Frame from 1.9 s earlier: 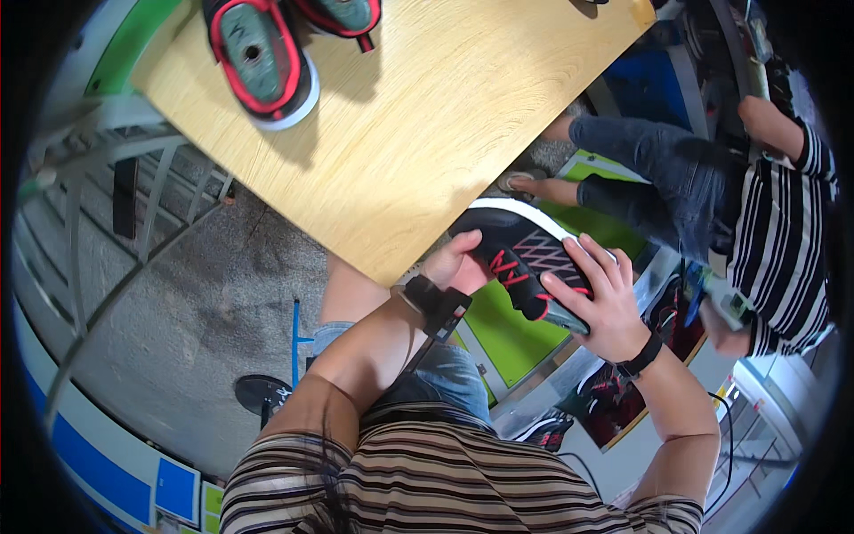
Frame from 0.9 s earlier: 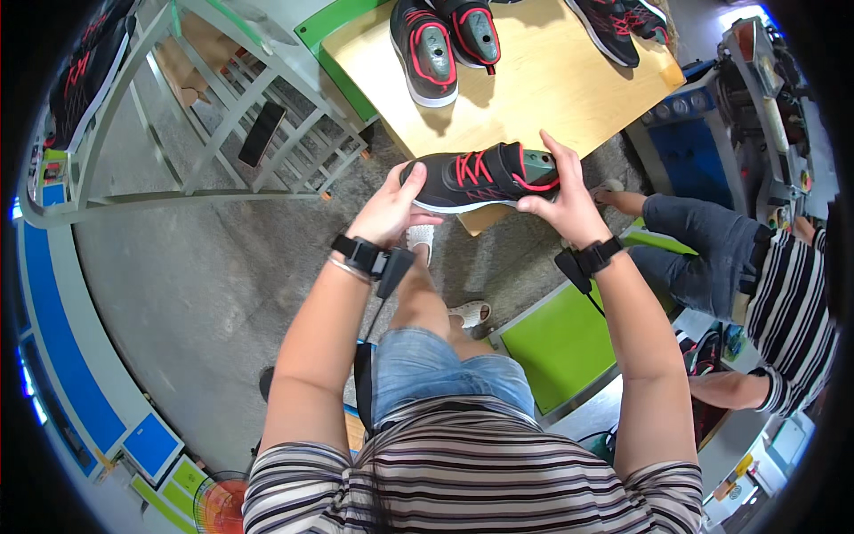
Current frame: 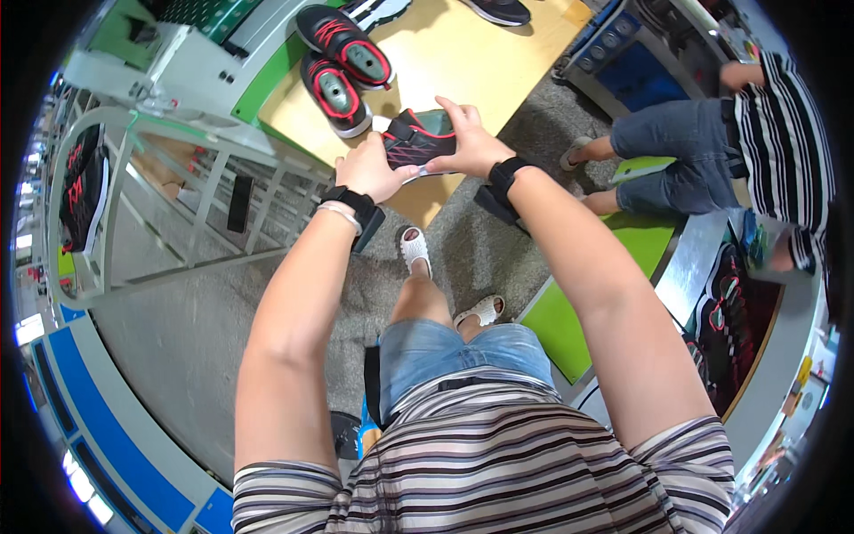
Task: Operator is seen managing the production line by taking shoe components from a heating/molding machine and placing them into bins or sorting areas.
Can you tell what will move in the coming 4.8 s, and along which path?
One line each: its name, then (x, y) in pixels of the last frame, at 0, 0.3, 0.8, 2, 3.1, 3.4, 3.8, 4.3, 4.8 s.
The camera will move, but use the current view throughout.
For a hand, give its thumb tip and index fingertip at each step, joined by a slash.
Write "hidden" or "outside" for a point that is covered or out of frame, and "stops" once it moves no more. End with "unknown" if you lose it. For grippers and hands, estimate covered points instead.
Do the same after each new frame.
black sneaker with red laces: (416, 140) (424, 140) (409, 167) (428, 188) (471, 111) (456, 128) (521, 78) outside outside
black sneaker with red laces: hidden outside outside outside outside outside (296, 51) outside outside
left hand: (409, 173)/(380, 145) (403, 170)/(375, 137) (392, 204)/(374, 156) (399, 158)/(398, 154) (432, 61)/(424, 34) outside (266, 59)/(279, 57) outside outside
right hand: (432, 168)/(439, 95) (442, 167)/(457, 107) (462, 153)/(447, 143) (450, 167)/(453, 163) (497, 119)/(487, 99) (496, 147)/(475, 118) (557, 90)/(554, 85) outside outside

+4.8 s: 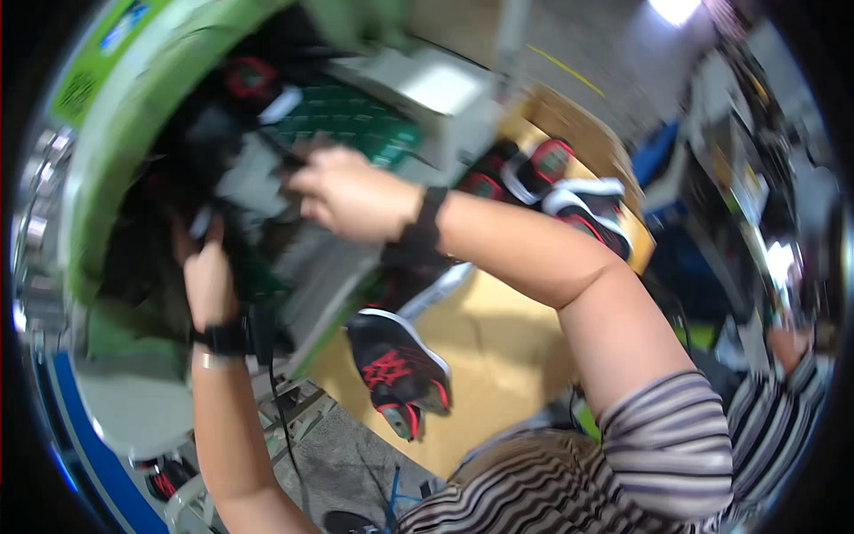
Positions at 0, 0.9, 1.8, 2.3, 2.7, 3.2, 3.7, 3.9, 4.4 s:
black sneaker with red laces: (392, 405) (392, 405) (392, 405) (393, 398) (391, 406) (220, 351) (190, 204) (168, 202) (168, 202)
black sneaker with red laces: (398, 360) (398, 360) (398, 360) (398, 360) (390, 339) (342, 173) (256, 83) stops
black sneaker with red laces: (550, 264) (554, 265) (504, 383) stops
black sneaker with red laces: hidden (623, 270) (561, 359) (547, 371) stops
black sneaker with red laces: hidden hidden hidden (672, 323) (672, 323) (624, 288) (566, 250) (541, 236) (543, 255)
left hand: (216, 214)/(195, 205) (520, 263)/(530, 225) (426, 428)/(403, 409) (415, 413)/(371, 394) (410, 428)/(366, 396) (231, 390)/(192, 324) (221, 246)/(190, 227) (321, 394)/(288, 352) (455, 404)/(438, 369)
right hand: (320, 216)/(301, 193) (616, 309)/(637, 277) (557, 381)/(587, 345) (516, 403)/(536, 367) (411, 385)/(414, 338) (369, 169)/(374, 107) (339, 192)/(313, 177) (557, 228)/(559, 196) (571, 285)/(580, 262)

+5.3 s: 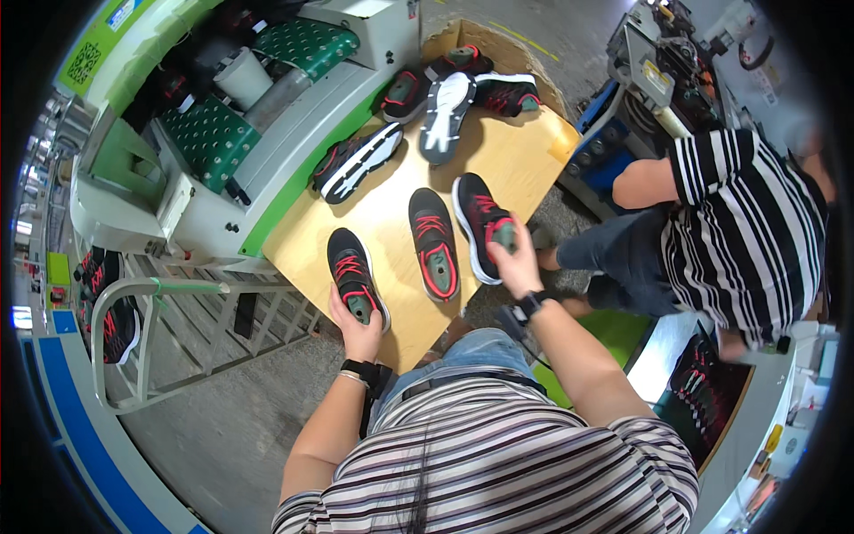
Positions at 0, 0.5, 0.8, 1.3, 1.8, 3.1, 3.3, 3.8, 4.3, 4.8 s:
black sneaker with red laces: (355, 278) (245, 171) (174, 132) (174, 100) (174, 100) (174, 100) (174, 100) (174, 100) (174, 100) hidden
black sneaker with red laces: (482, 227) (397, 84) (259, 36) (247, 24) (247, 24) (247, 24) (247, 24) (247, 24) (247, 24) hidden
black sneaker with red laces: (446, 115) (446, 115) (446, 115) (446, 115) (421, 133) (428, 242) stops
black sneaker with red laces: (504, 93) (504, 93) (504, 93) (504, 93) (489, 110) (468, 239) (478, 239) (475, 238) (368, 63) (257, 28)
black sneaker with red laces: hidden hidden hidden hidden hidden (403, 158) (403, 158) (410, 149) (231, 117) (189, 117)
black sneaker with red laces: (356, 163) (356, 163) (356, 163) (356, 163) (356, 163) (341, 171) (353, 171) (344, 165) stops
left hand: (369, 315)/(326, 290) (247, 198)/(225, 172) (189, 126)/(153, 141) (331, 158)/(325, 128) (416, 185)/(418, 128) (322, 185)/(311, 190) (337, 199)/(313, 195) (400, 184)/(386, 144) (228, 139)/(204, 132) (195, 131)/(176, 125)
right hand: (487, 245)/(506, 218) (436, 92)/(449, 58) (272, 36)/(276, 9) (476, 106)/(476, 92) (517, 140)/(517, 98) (468, 281)/(497, 237) (473, 283)/(503, 239) (471, 281)/(500, 238) (383, 82)/(401, 40) (367, 41)/(395, 11)

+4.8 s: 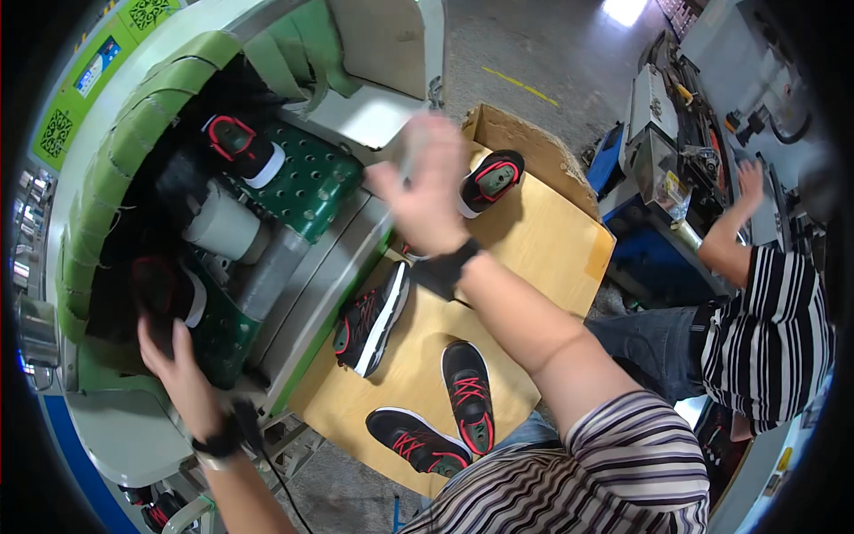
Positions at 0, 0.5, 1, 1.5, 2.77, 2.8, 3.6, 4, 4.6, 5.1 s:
black sneaker with red laces: (468, 395) (468, 395) (437, 403) (465, 382) (249, 156) stops
black sneaker with red laces: (490, 182) (430, 367) (359, 488) (194, 332) (175, 307) stops
black sneaker with red laces: (424, 220) (424, 220) (424, 220) (424, 220) (475, 213) (484, 222) (507, 392) (503, 399) (387, 323) (266, 190)
black sneaker with red laces: (167, 291) (148, 276) (148, 276) (148, 276) hidden hidden hidden hidden hidden hidden
black sneaker with red laces: (407, 298) (407, 298) (407, 298) (407, 298) (429, 307) (426, 311) (458, 418) (274, 417) (224, 362) (191, 344)
left hand: (181, 328)/(154, 308) (387, 465)/(331, 426) (355, 512)/(335, 477) (191, 305)/(182, 303) (436, 363)/(418, 309) (439, 367)/(412, 313) (456, 435)/(430, 400) (281, 441)/(222, 411) (234, 350)/(176, 348) (331, 415)/(280, 396)
right hand: (378, 172)/(414, 125) (451, 413)/(469, 345) (455, 430)/(460, 387) (500, 395)/(498, 360) (487, 223)/(498, 194) (498, 235)/(507, 203) (512, 425)/(532, 387) (507, 437)/(527, 393) (433, 342)/(425, 275) (362, 249)/(363, 224)

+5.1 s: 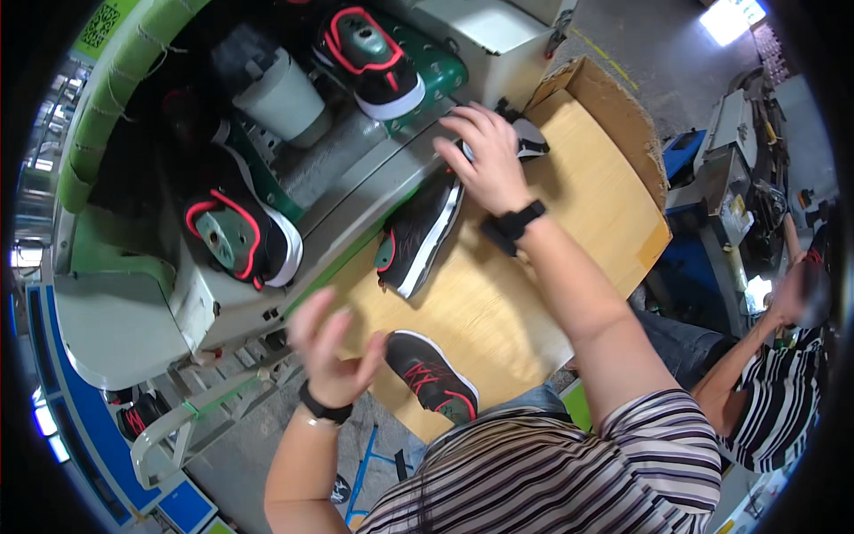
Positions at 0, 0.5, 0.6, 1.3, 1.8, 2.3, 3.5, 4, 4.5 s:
black sneaker with red laces: (431, 376) (431, 376) (431, 376) (431, 376) (403, 398) (409, 417) stops
black sneaker with red laces: (419, 235) (454, 240) (463, 240) (468, 333) (452, 408) stops
black sneaker with red laces: (520, 138) (520, 138) (520, 138) (499, 296) (487, 392) (554, 348) (511, 404) (496, 415) (496, 415)
black sneaker with red laces: hidden hidden hidden hidden (448, 249) (416, 256) (370, 391) stops
left hand: (363, 328)/(314, 294) (434, 283)/(399, 249) (453, 289)/(418, 246) (483, 371)/(439, 327) (410, 402)/(382, 382) (349, 261)/(322, 261) (389, 366)/(384, 341) (447, 391)/(475, 384) (453, 366)/(481, 351)
right hand: (441, 155)/(448, 130) (544, 237)/(551, 216) (515, 217)/(517, 189) (508, 312)/(520, 262) (482, 387)/(502, 343) (542, 353)/(569, 316) (463, 384)/(490, 353) (499, 464)/(501, 458) (493, 487)/(493, 485)

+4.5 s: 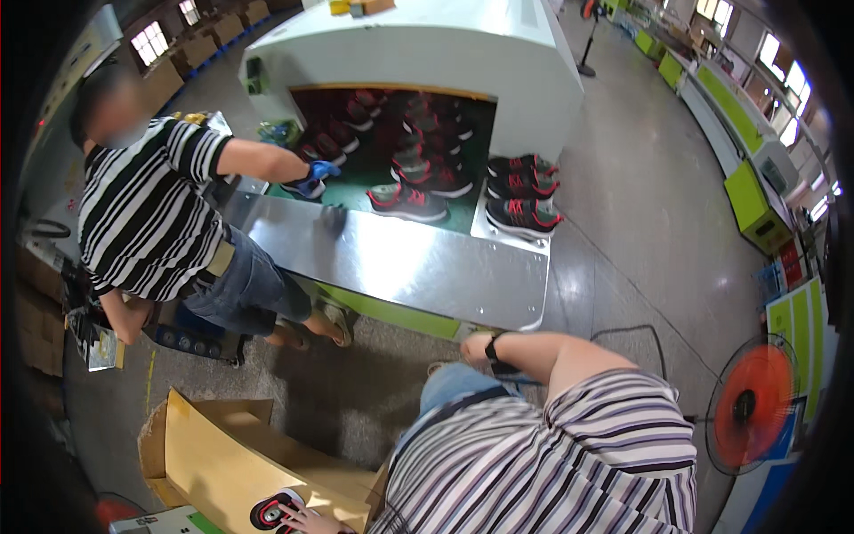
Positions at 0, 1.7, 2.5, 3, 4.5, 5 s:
black sneaker with red laces: (407, 203) (407, 203) (386, 387) (403, 402) (377, 335) (372, 433)
left hand: (320, 507)/(292, 499) (463, 479)/(458, 478) (330, 437)/(329, 425) (347, 471)/(356, 458) (331, 464)/(322, 441) (362, 517)/(359, 511)
right hand: (463, 359)/(465, 354) (452, 178)/(463, 182) (328, 421)/(292, 417) (378, 444)/(350, 429) (330, 411)/(312, 447) (325, 462)/(316, 490)

